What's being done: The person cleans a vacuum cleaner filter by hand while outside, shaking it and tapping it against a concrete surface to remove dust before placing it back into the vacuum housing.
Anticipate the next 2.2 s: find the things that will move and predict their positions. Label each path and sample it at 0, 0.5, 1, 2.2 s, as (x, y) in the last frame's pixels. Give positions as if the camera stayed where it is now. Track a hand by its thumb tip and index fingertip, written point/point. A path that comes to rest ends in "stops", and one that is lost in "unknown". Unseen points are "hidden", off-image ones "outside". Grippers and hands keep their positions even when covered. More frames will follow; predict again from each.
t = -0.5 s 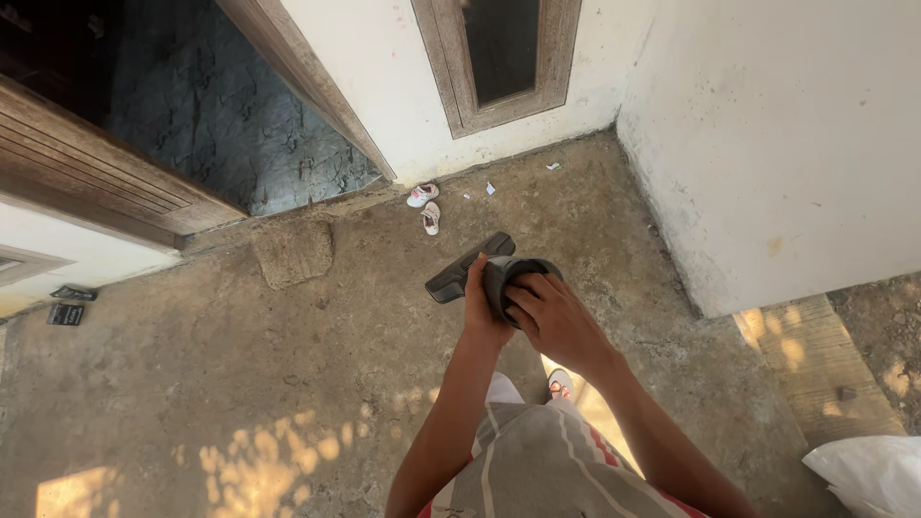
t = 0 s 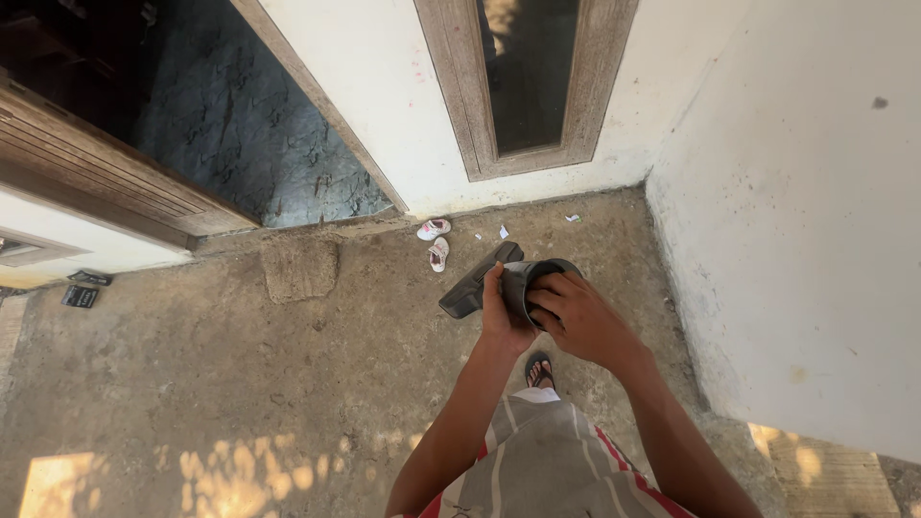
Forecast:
dark grey stick vacuum cleaner with floor nozzle: (509, 288) (491, 164) (459, 91) (142, 99)
left hand: (495, 264)/(533, 268) (468, 160)/(499, 153) (436, 103)/(459, 90) (136, 107)/(156, 101)
right hand: (536, 316)/(527, 302) (519, 173)/(509, 164) (488, 96)/(476, 92) (159, 98)/(150, 93)

